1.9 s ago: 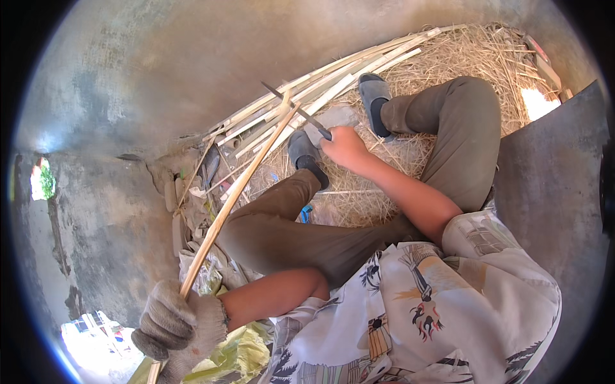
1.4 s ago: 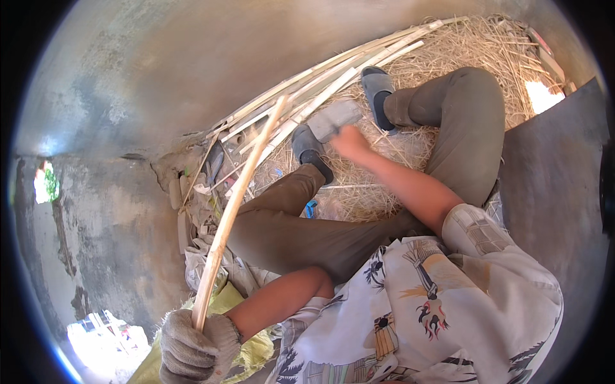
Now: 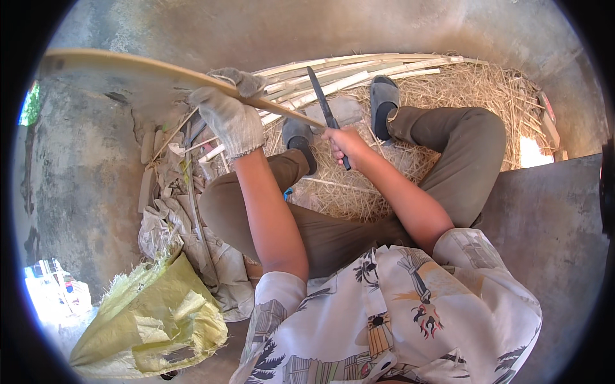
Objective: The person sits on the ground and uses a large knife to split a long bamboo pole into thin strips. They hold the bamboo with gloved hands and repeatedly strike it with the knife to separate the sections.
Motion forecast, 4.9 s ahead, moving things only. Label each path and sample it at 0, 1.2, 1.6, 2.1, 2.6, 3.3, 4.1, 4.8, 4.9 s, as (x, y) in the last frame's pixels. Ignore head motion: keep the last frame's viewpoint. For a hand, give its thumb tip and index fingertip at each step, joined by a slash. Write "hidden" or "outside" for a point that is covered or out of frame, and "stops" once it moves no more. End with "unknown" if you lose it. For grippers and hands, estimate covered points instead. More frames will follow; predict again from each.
long bamboo strip: (159, 71) (138, 103) (132, 128) (137, 108) (141, 104) (138, 94) (136, 63) (145, 102) (145, 107)
large dark knife: (326, 109) (378, 57) (322, 89) (326, 88) (308, 121) (309, 117) (311, 116) (312, 67) (326, 51)
left hand: (175, 105)/(224, 82) (202, 119)/(252, 98) (201, 131)/(255, 104) (207, 115)/(260, 92) (191, 115)/(248, 94) (214, 104)/(266, 87) (230, 86)/(269, 79) (192, 107)/(256, 86) (193, 112)/(252, 87)
right hand: (324, 136)/(336, 140) (337, 108)/(337, 121) (327, 130)/(335, 137) (330, 128)/(337, 136) (325, 143)/(332, 143) (325, 131)/(331, 135) (324, 120)/(326, 125) (321, 122)/(322, 133) (324, 107)/(324, 117)

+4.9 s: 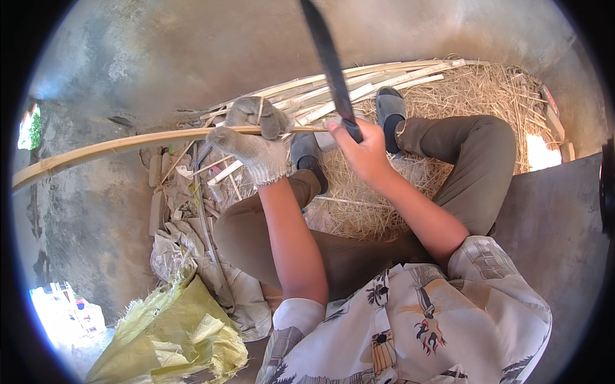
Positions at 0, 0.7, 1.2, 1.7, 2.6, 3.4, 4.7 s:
long bamboo strip: (149, 139) (154, 146) (139, 132) (141, 121) (145, 107) (149, 209) (158, 200)
large dark knife: (332, 69) (311, 129) (313, 134) (301, 116) (303, 129) (280, 128) (374, 101)
left hand: (200, 144)/(258, 113) (213, 152)/(267, 115) (219, 132)/(267, 115) (228, 121)/(270, 107) (276, 93)/(278, 101) (175, 151)/(208, 160) (194, 133)/(212, 138)
right hand: (334, 128)/(333, 138) (328, 161)/(339, 172) (335, 162)/(341, 167) (322, 150)/(326, 152) (321, 156)/(326, 157) (320, 153)/(327, 153) (363, 120)/(368, 125)

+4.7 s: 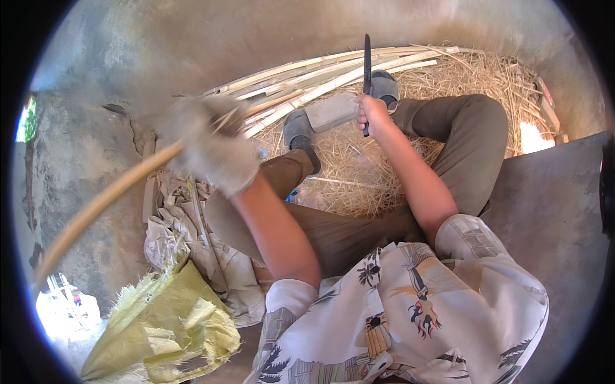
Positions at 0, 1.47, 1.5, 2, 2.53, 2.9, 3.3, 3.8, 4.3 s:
long bamboo strip: (149, 165) (184, 93) (183, 94) (184, 104) (184, 96) (183, 95) (186, 103) (162, 116) (193, 163)
large dark knife: (367, 82) (338, 71) (349, 68) (340, 84) (358, 78) (337, 110) (348, 135) (338, 123) (305, 113)
left hand: (188, 98)/(205, 104) (226, 84)/(227, 84) (224, 85)/(226, 86) (219, 93)/(220, 95) (224, 86)/(226, 86) (222, 87)/(222, 88) (220, 91)/(221, 99) (185, 90)/(192, 101) (92, 200)/(98, 179)
right hand: (355, 100)/(361, 105) (341, 115)/(345, 121) (341, 110)/(343, 118) (341, 112)/(345, 114) (348, 120)/(353, 126) (344, 132)/(354, 137) (359, 156)/(367, 161) (349, 148)/(357, 149) (315, 134)/(318, 135)

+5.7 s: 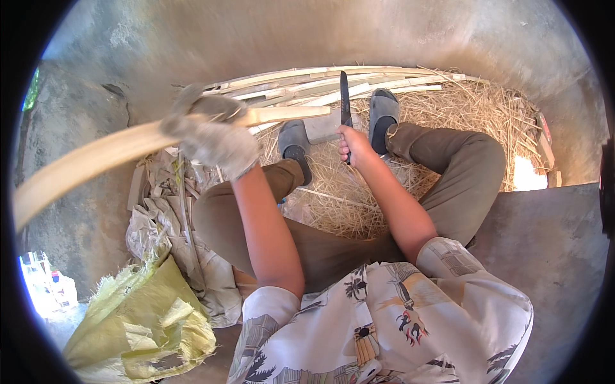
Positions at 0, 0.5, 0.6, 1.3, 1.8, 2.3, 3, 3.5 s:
long bamboo strip: (149, 137) (180, 90) (179, 93) (182, 93) (183, 97) (184, 100) (184, 105) (183, 109)
large dark knife: (345, 110) (351, 122) (333, 146) (334, 126) (330, 115) (341, 113) (346, 100) (338, 113)
left hand: (164, 114)/(201, 94) (213, 81)/(241, 80) (210, 82)/(237, 84) (212, 81)/(234, 84) (208, 83)/(226, 93) (208, 84)/(216, 96) (205, 89)/(211, 107) (203, 93)/(208, 113)
right hand: (338, 130)/(341, 135) (344, 147)/(345, 156) (341, 167)/(346, 173) (338, 148)/(345, 152) (332, 142)/(338, 144) (342, 145)/(348, 151) (335, 136)/(337, 141) (336, 148)/(340, 155)

